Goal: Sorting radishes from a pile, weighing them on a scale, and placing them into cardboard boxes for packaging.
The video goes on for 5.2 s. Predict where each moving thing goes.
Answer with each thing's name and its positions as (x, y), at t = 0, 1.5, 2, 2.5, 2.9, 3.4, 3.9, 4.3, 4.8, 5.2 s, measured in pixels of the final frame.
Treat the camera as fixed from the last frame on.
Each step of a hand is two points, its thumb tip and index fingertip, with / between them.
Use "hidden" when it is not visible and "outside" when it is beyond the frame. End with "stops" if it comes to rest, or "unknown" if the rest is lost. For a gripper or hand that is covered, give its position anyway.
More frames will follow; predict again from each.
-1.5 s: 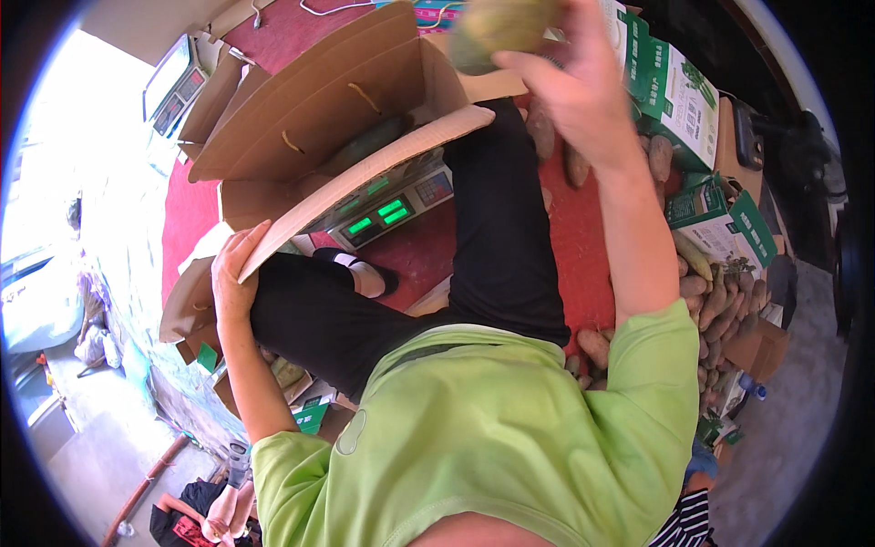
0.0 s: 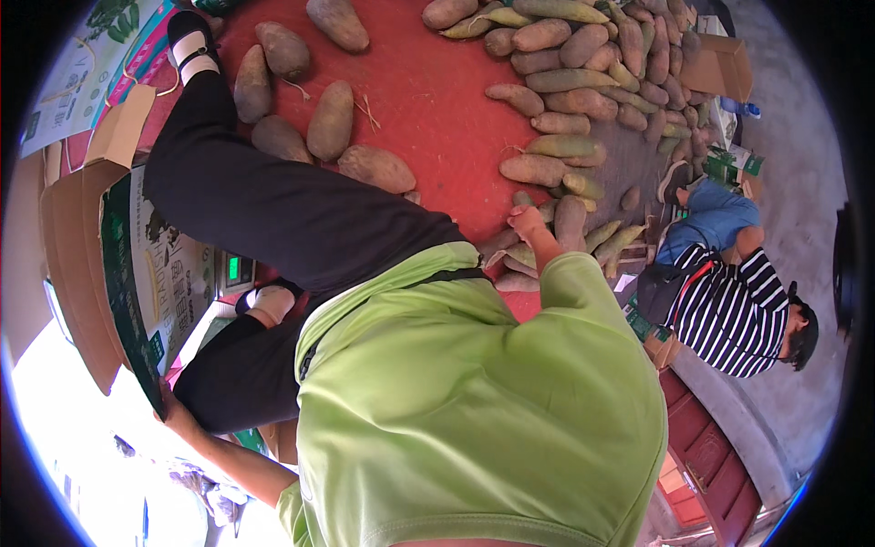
long green radish: hidden (517, 182) outside (104, 303) hidden hidden hidden hidden hidden hidden
dark reddish-brown radish: (570, 222) (570, 222) (570, 222) (570, 222) (570, 222) (570, 222) (553, 215) (550, 206) (519, 184) (434, 79)
right hand: (504, 220)/(507, 215) (520, 171)/(515, 157) outside (69, 235)/(55, 218) (400, 63)/(396, 49) (560, 191)/(565, 185) (547, 216)/(567, 205) (542, 218)/(571, 207) (514, 200)/(536, 181) (441, 104)/(459, 61)

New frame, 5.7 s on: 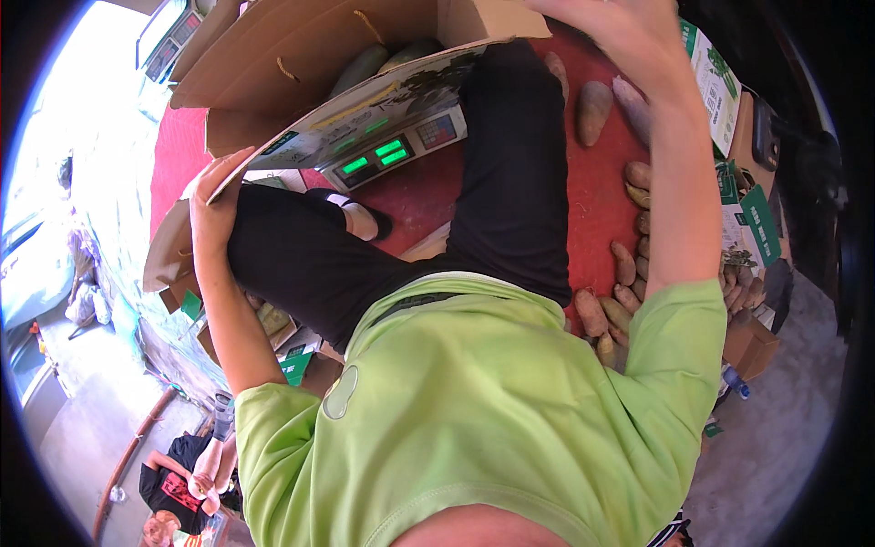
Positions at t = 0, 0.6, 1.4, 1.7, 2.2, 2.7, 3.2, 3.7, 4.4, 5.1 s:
dark reddish-brown radish: (520, 163) (298, 101) stops
tan oblong radish: (591, 313) (591, 313) (591, 313) (591, 313) (585, 304) (576, 312) (585, 277) (646, 35) (447, 26) hidden
left hand: (243, 167)/(251, 146) (242, 173)/(244, 150) (232, 177)/(219, 148) (217, 177)/(211, 164) (196, 171)/(191, 165) (221, 171)/(210, 163) (231, 175)/(226, 167) (238, 176)/(237, 164) (233, 176)/(232, 166) (217, 185)/(213, 180)
right hand: outside outside (529, 276)/(537, 263) (499, 278)/(506, 267) (574, 307)/(586, 288) (570, 312)/(574, 300) (582, 274)/(604, 255) (654, 60)/(691, 33) outside (634, 182)/(634, 173)

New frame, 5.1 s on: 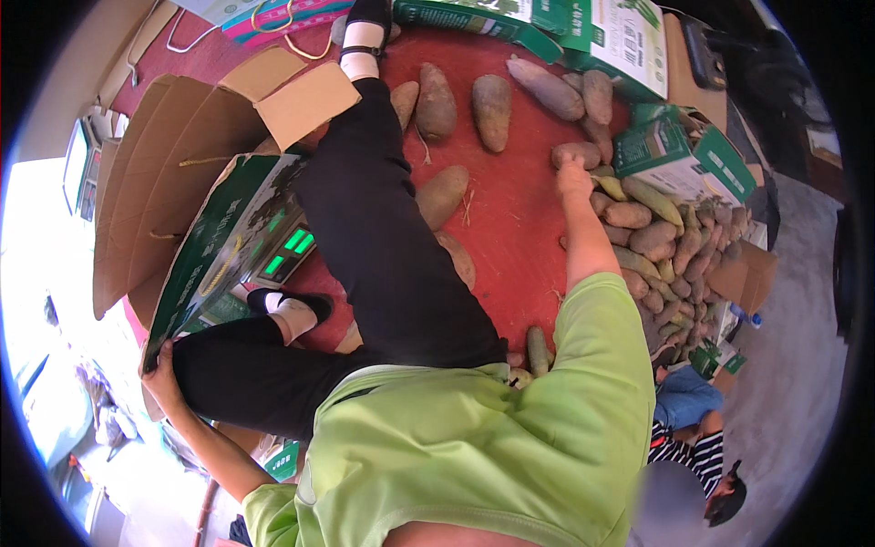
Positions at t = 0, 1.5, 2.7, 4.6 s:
short reddish-brown radish: (574, 155) (531, 113) (238, 141) (238, 141)
right hand: (566, 168)/(564, 157) (536, 121)/(550, 105) (533, 153)/(537, 145) (201, 109)/(234, 99)

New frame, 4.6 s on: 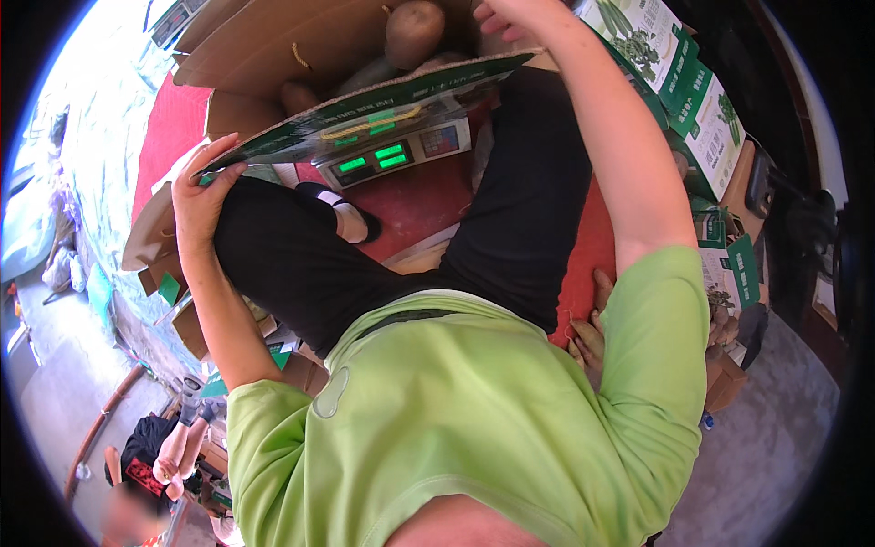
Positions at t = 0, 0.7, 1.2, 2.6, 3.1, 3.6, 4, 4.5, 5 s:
green and white cardboard radish box: (362, 82) (362, 82) (361, 73) (201, 99) (160, 184) (165, 180) stops
left hand: (242, 166)/(234, 137) (158, 146)/(177, 123) (203, 134)/(211, 142) (116, 189)/(113, 184) (125, 253)/(124, 252) (136, 233)/(136, 234) (133, 228)/(134, 233) (139, 217)/(135, 209) (255, 161)/(257, 148)
right hand: outside/(476, 2) (581, 35)/(575, 43) (590, 11)/(561, 20) outside (162, 121)/(164, 113) (291, 80)/(291, 77) (374, 117)/(375, 111) (406, 32)/(407, 21) (591, 141)/(594, 137)

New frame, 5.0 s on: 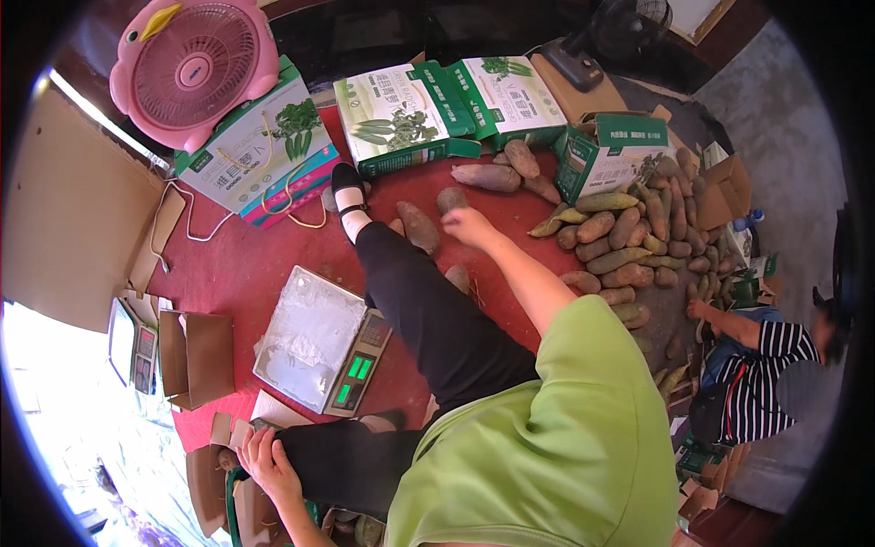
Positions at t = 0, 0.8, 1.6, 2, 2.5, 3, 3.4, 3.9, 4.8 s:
green and white cardboard radish box: (403, 116) (403, 116) (394, 117) (391, 105) (436, 134) (457, 92) (264, 168) (217, 323) (258, 359)
left hand: (276, 441)/(271, 433) (263, 437)/(256, 431) (263, 434)/(252, 426) (262, 431)/(253, 424) (261, 434)/(252, 426) (264, 434)/(247, 421) (217, 388)/(154, 369) (259, 443)/(208, 416) (255, 416)/(244, 399)
right hand: (445, 229)/(445, 223) (481, 208)/(482, 203) (456, 172)/(463, 161) (463, 138)/(465, 137) (508, 64)/(508, 66) outside (136, 32)/(126, 35) (130, 214)/(121, 221) (283, 197)/(275, 195)

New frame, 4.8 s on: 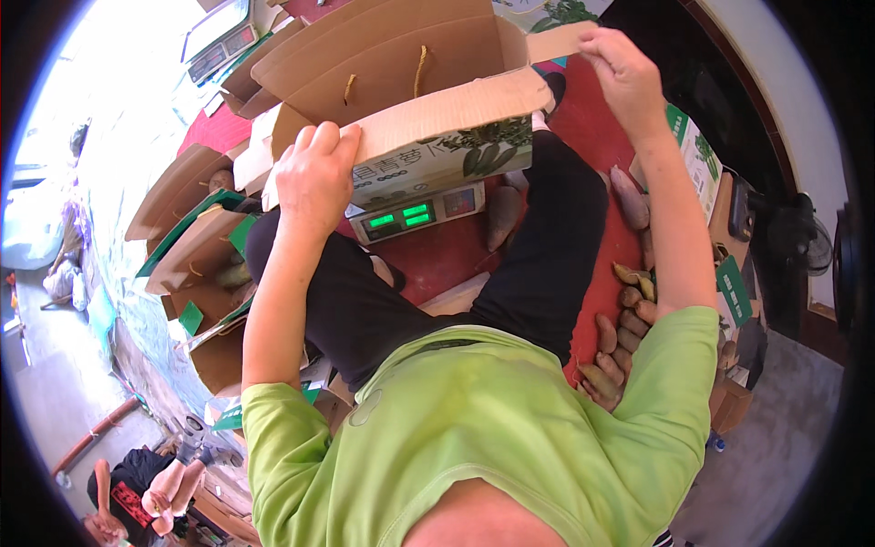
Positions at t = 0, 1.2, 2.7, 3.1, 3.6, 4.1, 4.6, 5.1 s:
green and white cardboard radish box: (403, 116) (427, 114) (427, 114) (427, 114) (428, 108) (419, 102) (425, 102) (428, 105)
large plump brown radish: (527, 292) (527, 292) (527, 292) (521, 289) (521, 283) (514, 286) (500, 294) (497, 293)
left hand: (343, 156)/(354, 132) (396, 208)/(394, 157) (383, 217)/(364, 139) (384, 219)/(360, 141) (379, 219)/(357, 142) (373, 219)/(346, 139) (379, 218)/(352, 140) (376, 215)/(353, 139)
right hand: (591, 53)/(589, 45) (586, 140)/(582, 134) (501, 363)/(501, 361) (508, 307)/(526, 290) (503, 304)/(524, 281) (499, 306)/(516, 286) (490, 307)/(504, 294) (527, 302)/(534, 299)

